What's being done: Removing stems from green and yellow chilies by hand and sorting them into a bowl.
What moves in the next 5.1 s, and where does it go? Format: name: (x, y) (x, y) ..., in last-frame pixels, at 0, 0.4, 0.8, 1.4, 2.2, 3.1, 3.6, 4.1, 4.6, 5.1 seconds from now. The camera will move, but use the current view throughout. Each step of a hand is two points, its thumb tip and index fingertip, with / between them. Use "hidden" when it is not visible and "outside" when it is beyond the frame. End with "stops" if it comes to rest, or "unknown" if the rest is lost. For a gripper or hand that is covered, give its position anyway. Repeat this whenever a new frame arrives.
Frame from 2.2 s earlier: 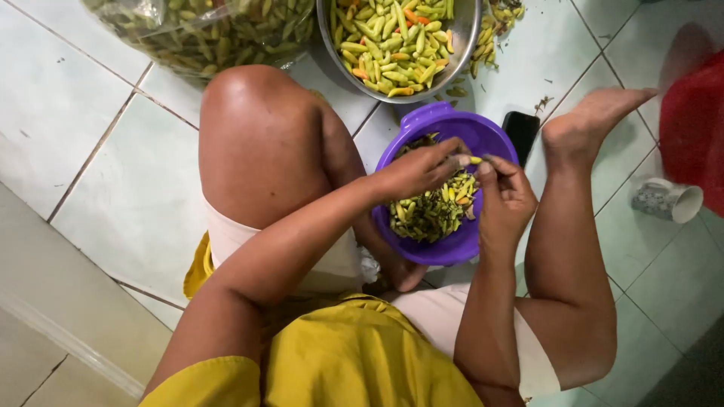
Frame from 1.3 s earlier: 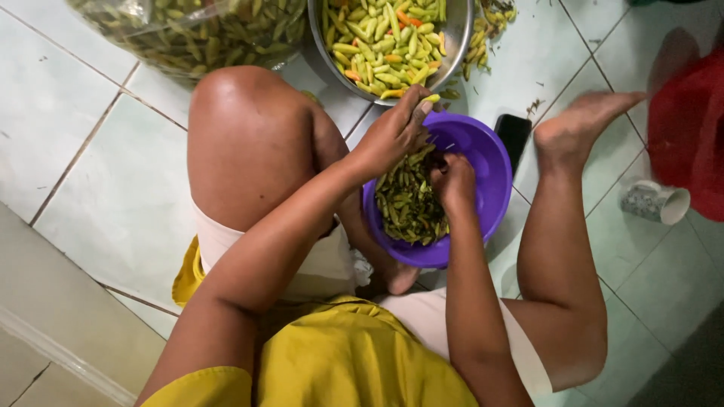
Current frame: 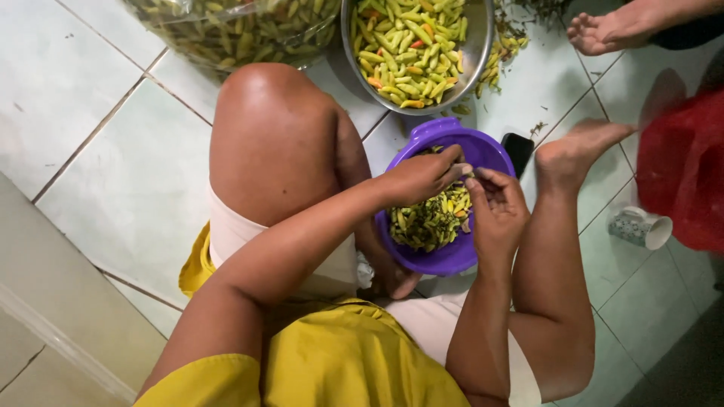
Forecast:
yellow-green chili: hidden hidden hidden hidden hidden (452, 183) (475, 169) (459, 105) hidden hidden
left hand: (463, 170)/(459, 169) (463, 170)/(453, 177) (462, 185)/(449, 184) (439, 204)/(436, 198) (444, 195)/(430, 194) (460, 135)/(470, 115) (478, 170)/(476, 161) (458, 116)/(460, 95) (471, 151)/(480, 124) (475, 156)/(472, 150)
right hand: (468, 183)/(481, 175) (471, 184)/(476, 184) (532, 154)/(561, 129) (345, 124)/(345, 118) (609, 116)/(640, 119) (577, 122)/(653, 129) (502, 170)/(515, 168) (444, 167)/(453, 156) (500, 178)/(501, 178) (498, 168)/(495, 170)

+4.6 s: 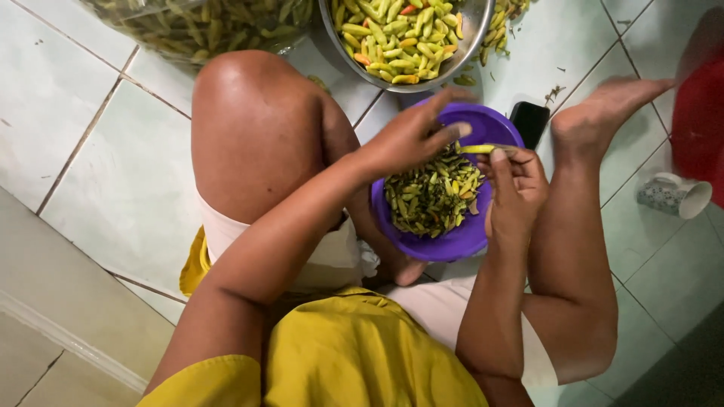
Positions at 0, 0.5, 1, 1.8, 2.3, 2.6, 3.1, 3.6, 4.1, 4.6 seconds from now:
long light green chili: (477, 148) (476, 136) (466, 123) hidden hidden hidden hidden hidden hidden hidden
left hand: (463, 126)/(471, 96) (468, 131)/(465, 126) (466, 127)/(460, 118) (456, 132)/(464, 99) (457, 155)/(452, 149) (463, 158)/(460, 146) (444, 162)/(446, 134) (450, 152)/(451, 137) (460, 154)/(458, 142) (460, 162)/(461, 151)
right hand: (500, 152)/(502, 153) (495, 143)/(493, 145) (518, 148)/(517, 144) (477, 160)/(487, 148) (488, 163)/(497, 156) (472, 168)/(487, 152) (467, 167)/(488, 149) (475, 156)/(486, 144) (467, 161)/(477, 156) (469, 171)/(469, 174)

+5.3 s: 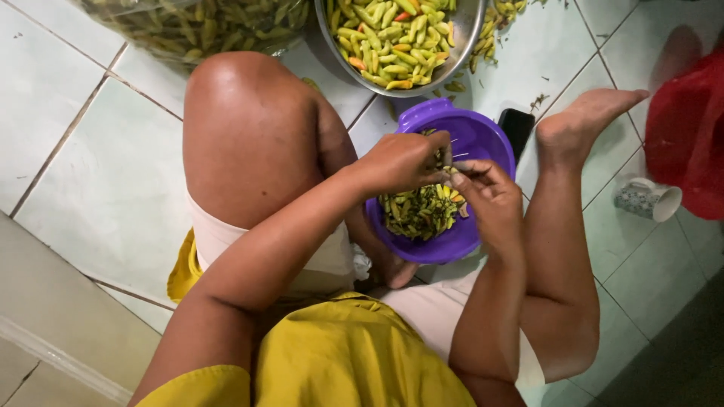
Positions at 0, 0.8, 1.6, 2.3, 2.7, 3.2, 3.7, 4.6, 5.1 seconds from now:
small orange chili: hidden hidden (452, 175) (438, 190) (439, 201) (454, 200) (443, 200) (427, 142) (418, 107)
left hand: (441, 174)/(450, 139) (420, 181)/(424, 159) (422, 168)/(426, 148) (431, 191)/(426, 186) (431, 198)/(419, 191) (451, 205)/(438, 200) (439, 208)/(432, 198) (426, 183)/(424, 179) (428, 115)/(431, 105)
right hand: (454, 177)/(460, 164) (432, 167)/(439, 147) (457, 190)/(469, 168) (439, 200)/(443, 192) (430, 224)/(440, 192) (447, 204)/(452, 190) (451, 206)/(456, 197) (455, 153)/(456, 145) (432, 171)/(437, 161)

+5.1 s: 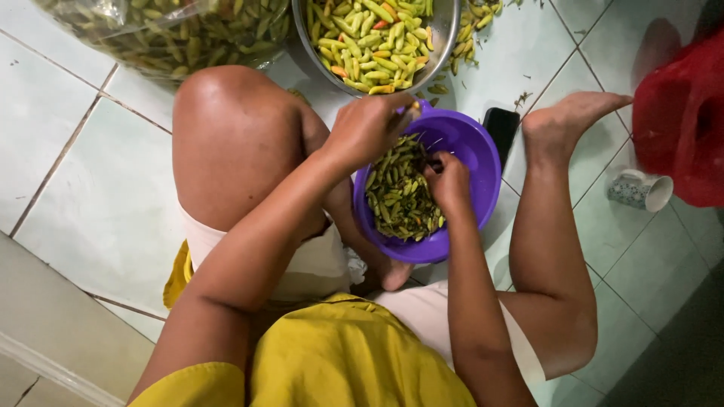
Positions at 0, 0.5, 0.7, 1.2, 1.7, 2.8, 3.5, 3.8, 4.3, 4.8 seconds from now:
short pale green chili: hidden hidden (432, 163) (445, 158) (431, 145) hidden hidden hidden hidden hidden
yellow chili: hidden hidden hidden hidden hidden hidden (452, 179) (451, 160) (447, 159) (454, 164)
left hand: (412, 117)/(415, 108) (394, 80)/(400, 47) (394, 71)/(382, 20) (441, 163)/(443, 148) (444, 157)/(440, 152) (401, 77)/(396, 46) (432, 145)/(441, 120) (439, 164)/(444, 155) (438, 155)/(434, 151) (442, 166)/(437, 156)
right hand: (425, 174)/(429, 164) (430, 169)/(435, 158) (442, 173)/(444, 160) (452, 171)/(454, 164) (450, 180)/(450, 174) (429, 184)/(433, 174) (452, 184)/(459, 170) (454, 169)/(465, 160) (454, 166)/(455, 163) (471, 173)/(467, 162)

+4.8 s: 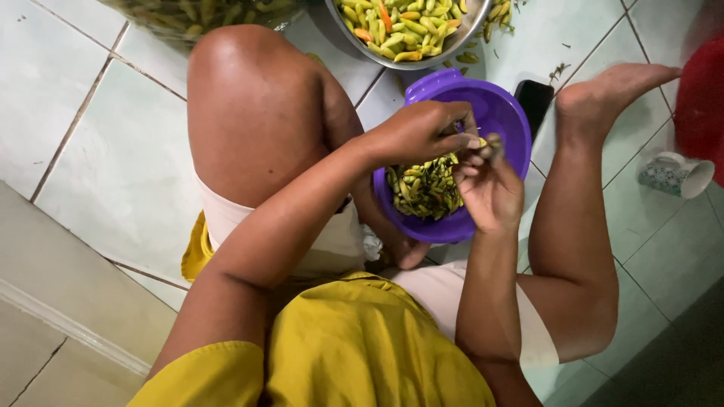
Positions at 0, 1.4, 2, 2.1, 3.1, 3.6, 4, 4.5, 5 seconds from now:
light green chili: hidden (473, 128) (462, 91) (458, 82) hidden hidden hidden hidden hidden
slender green chili: hidden hidden hidden hidden (463, 142) (472, 125) (476, 131) (469, 133) (455, 84)
left hand: (470, 144)/(465, 133) (476, 118)/(477, 102) (468, 83)/(459, 93) (462, 75)/(455, 83) (470, 108)/(476, 69) (482, 140)/(476, 124) (490, 141)/(476, 138) (491, 142)/(478, 140) (473, 91)/(460, 93)
right hand: (499, 152)/(495, 140) (476, 136)/(475, 129) (479, 142)/(480, 142) (474, 140)/(476, 124) (475, 159)/(479, 148) (479, 139)/(476, 138) (487, 149)/(481, 158) (484, 155)/(474, 157) (434, 179)/(435, 158)

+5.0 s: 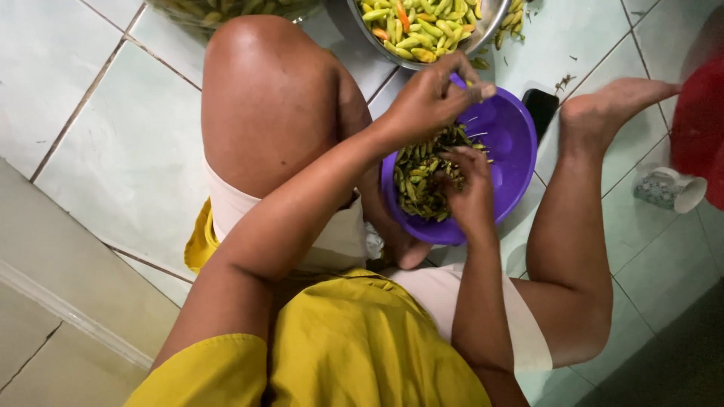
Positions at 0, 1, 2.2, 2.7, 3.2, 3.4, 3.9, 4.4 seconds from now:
small yellow-green chili: hidden hidden (470, 127) (481, 102) hidden hidden hidden hidden
left hand: (487, 92)/(473, 93) (492, 126)/(478, 118) (489, 116)/(484, 99) (499, 113)/(486, 114) (469, 60)/(445, 5) (481, 75)/(460, 16) (486, 122)/(472, 107) (493, 98)/(478, 101)
right hand: (440, 179)/(441, 157) (501, 127)/(496, 125) (477, 142)/(481, 140) (487, 131)/(487, 125) (420, 159)/(423, 150) (422, 158)/(427, 151) (495, 127)/(498, 120) (518, 121)/(518, 119)

